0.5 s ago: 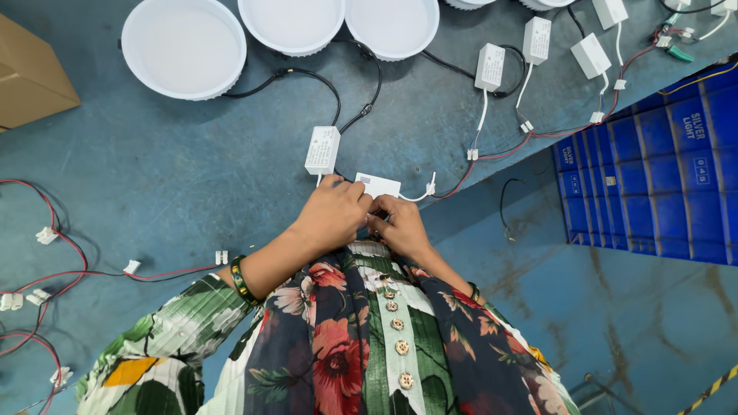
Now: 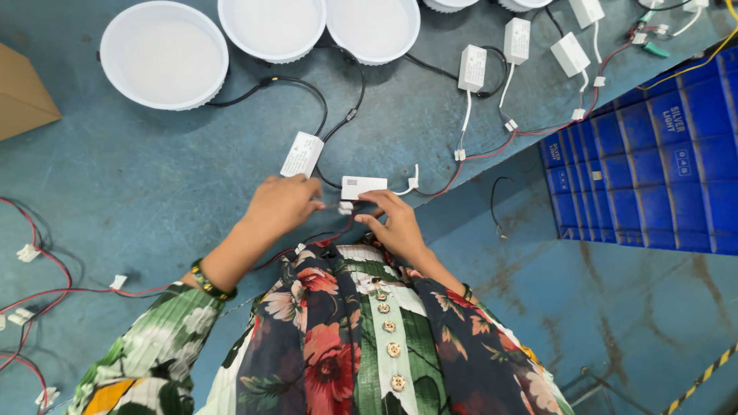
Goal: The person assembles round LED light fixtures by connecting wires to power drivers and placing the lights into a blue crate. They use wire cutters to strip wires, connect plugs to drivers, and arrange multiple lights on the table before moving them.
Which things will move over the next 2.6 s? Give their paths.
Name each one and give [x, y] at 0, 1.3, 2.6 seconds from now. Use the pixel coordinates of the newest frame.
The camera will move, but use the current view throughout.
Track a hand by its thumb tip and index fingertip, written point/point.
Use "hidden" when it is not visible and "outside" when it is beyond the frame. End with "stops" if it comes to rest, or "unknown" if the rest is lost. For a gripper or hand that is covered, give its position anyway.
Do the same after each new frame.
white LED power driver: [302, 156] [310, 152] [308, 89]
white connector on red and black wire: [346, 207] [384, 192] [384, 192]
left hand: [322, 205]/[315, 195] [314, 181]/[318, 157] [343, 191]/[344, 184]
right hand: [361, 217]/[363, 197] [442, 129]/[443, 126] [424, 210]/[432, 193]

